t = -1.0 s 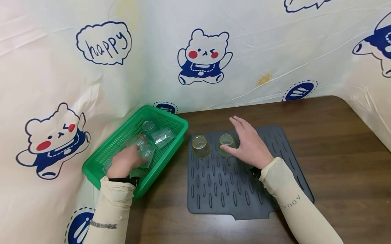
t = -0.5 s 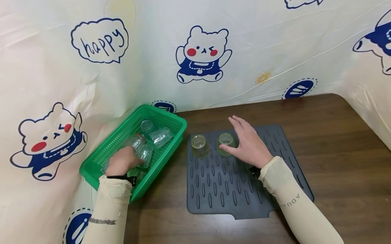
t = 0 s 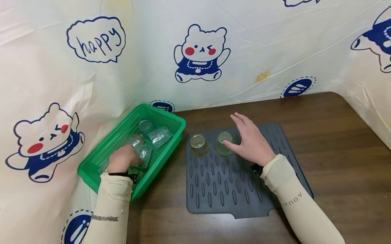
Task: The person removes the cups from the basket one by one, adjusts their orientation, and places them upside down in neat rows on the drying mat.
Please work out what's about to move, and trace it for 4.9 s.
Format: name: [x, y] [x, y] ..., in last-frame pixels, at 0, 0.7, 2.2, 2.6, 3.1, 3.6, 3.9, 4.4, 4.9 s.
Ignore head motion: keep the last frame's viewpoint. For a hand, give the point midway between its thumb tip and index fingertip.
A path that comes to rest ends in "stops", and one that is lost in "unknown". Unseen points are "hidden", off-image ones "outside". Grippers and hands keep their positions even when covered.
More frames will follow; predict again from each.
clear glass cup: [142, 154] [142, 155] [195, 130] [197, 131] [201, 135] [207, 139] [208, 140] [211, 143] [226, 124]
left hand: [133, 161] [135, 161] [185, 135] [186, 136] [192, 139] [198, 143] [200, 145] [202, 147] [198, 139]
right hand: [222, 129] [225, 129] [225, 123] [223, 126] [220, 129] [217, 133] [217, 136] [216, 137] [226, 124]

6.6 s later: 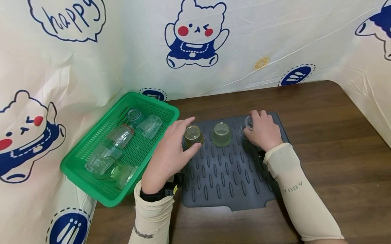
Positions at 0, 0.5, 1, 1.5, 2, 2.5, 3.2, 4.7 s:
left hand: [192, 131] [191, 125] [190, 124] [185, 125] [143, 122] [121, 117] [131, 116] [127, 109]
right hand: [244, 121] [219, 124] unknown

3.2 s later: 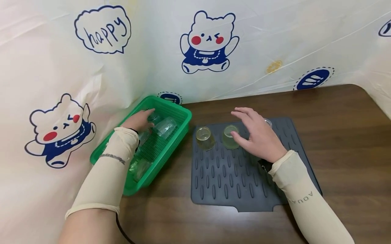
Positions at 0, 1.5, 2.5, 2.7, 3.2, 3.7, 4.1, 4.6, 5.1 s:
blue-tinted glass cup: [155, 119] [152, 114] [176, 117] [177, 118] [183, 125] [201, 154] [206, 159] stops
left hand: [149, 117] [146, 110] [171, 118] [172, 118] [180, 127] [198, 153] [203, 157] stops
right hand: [226, 123] [228, 122] [231, 118] [231, 118] [230, 118] [231, 116] [233, 116] [232, 117] [226, 123]

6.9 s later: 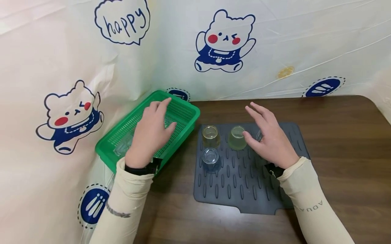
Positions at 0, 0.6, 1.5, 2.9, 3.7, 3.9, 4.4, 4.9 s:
clear faceted glass cup: [166, 123] [166, 123] [169, 125] [164, 133] [175, 97] [192, 103] [205, 119] [210, 123]
left hand: [167, 110] [157, 109] [164, 121] [161, 126] [168, 89] [183, 97] [197, 118] [204, 121]
right hand: [240, 121] [241, 120] [245, 118] [247, 118] [246, 118] stops

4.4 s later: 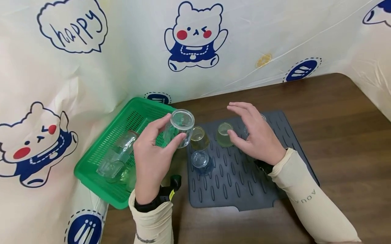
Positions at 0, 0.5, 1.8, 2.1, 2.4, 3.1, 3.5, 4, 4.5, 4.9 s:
clear faceted glass cup: [180, 127] [187, 130] [211, 142] [214, 143] [218, 143] [230, 156] [231, 158] stops
left hand: [173, 125] [181, 127] [204, 140] [207, 141] [204, 135] [194, 128] [195, 129] [195, 127] [195, 127] [187, 129]
right hand: [223, 120] [223, 120] [211, 142] [211, 143] [215, 142] [221, 153] [222, 154] [228, 121] [225, 124] [222, 126]

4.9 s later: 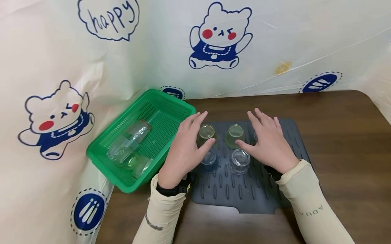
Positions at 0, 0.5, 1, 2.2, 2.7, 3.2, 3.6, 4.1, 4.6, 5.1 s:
glass cup with red base: [137, 133] [139, 133] [140, 132] [142, 120] [185, 103] [199, 122] [210, 127] [221, 138] [227, 143] [242, 137]
left hand: [204, 126] [148, 118] [136, 135] [133, 116] [176, 102] [189, 125] [199, 129] [212, 138] [218, 145] [217, 136]
right hand: [237, 127] [242, 126] [245, 125] [241, 125] [248, 117] [246, 119] [240, 122] [235, 131] [233, 138] [243, 137]

